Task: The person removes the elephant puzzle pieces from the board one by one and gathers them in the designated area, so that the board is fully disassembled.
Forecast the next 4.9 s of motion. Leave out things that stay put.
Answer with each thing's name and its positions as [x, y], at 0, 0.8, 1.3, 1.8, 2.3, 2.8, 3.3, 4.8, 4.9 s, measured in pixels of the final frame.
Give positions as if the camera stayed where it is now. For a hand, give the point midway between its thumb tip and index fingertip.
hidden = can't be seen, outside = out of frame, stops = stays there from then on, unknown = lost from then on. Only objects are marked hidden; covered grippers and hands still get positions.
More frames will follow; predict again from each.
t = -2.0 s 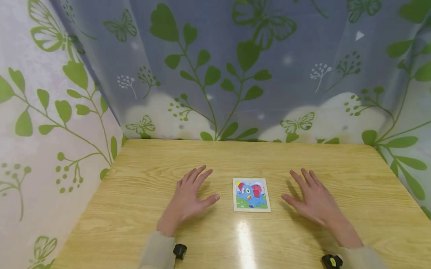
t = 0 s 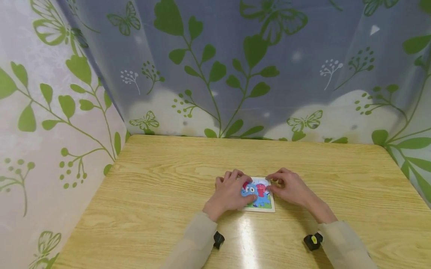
white and red corner puzzle piece: [263, 185] [263, 186] [263, 185] [264, 185] [263, 185] [264, 184] [274, 180] [293, 172] [293, 171]
right hand: [265, 181] [265, 182] [264, 182] [264, 181] [264, 180] [266, 178] [275, 175] [293, 167] [293, 167]

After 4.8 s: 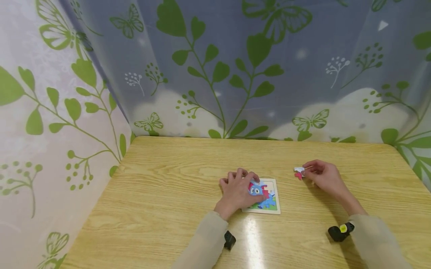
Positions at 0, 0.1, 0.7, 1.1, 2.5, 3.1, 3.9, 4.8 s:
right hand: [299, 168] [299, 167] [300, 167] [301, 166] [273, 190] stops

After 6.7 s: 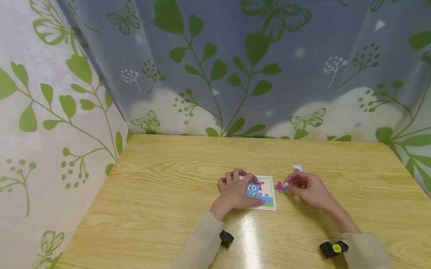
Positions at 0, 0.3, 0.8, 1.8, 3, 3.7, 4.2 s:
red, blue and white edge puzzle piece: [281, 186] [289, 185] [298, 181] [314, 171] stops
right hand: [283, 183] [289, 181] [298, 178] [314, 168] [310, 166] [296, 179] [279, 190]

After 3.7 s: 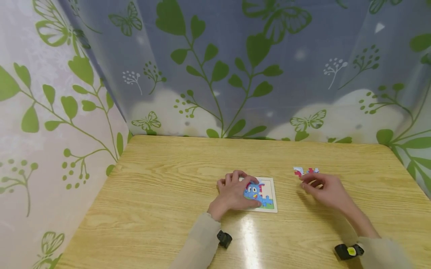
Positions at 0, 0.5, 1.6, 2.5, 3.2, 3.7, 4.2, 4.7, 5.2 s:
blue and green corner puzzle piece: [268, 203] [268, 203] [268, 203] [267, 202] [267, 201] [267, 201] [270, 201] [282, 196] [301, 193]
right hand: [297, 181] [280, 192] [266, 199] [266, 198] [266, 197] [267, 197] [269, 194] [280, 189] [299, 185]

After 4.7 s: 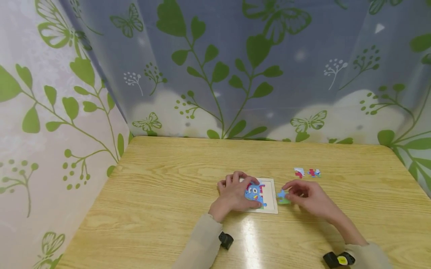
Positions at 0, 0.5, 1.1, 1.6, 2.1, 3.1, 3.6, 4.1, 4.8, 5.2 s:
blue and green corner puzzle piece: [283, 197] [302, 194] [319, 190] [327, 185] [330, 180] [333, 173] stops
left hand: [258, 191] [258, 191] [257, 190] [258, 191] [257, 191] [258, 191] [257, 190] [253, 185] stops
right hand: [280, 189] [299, 186] [317, 183] [323, 178] [326, 174] [328, 168] [326, 170] [311, 174] [287, 179] [272, 179]

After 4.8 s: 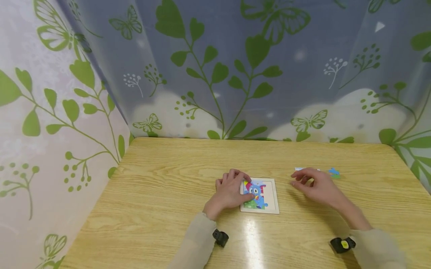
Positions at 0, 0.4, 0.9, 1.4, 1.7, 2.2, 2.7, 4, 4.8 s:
right hand: [288, 179] [273, 179] [262, 182] [262, 185] [261, 185] [261, 185] [261, 185] [260, 181] [263, 182]

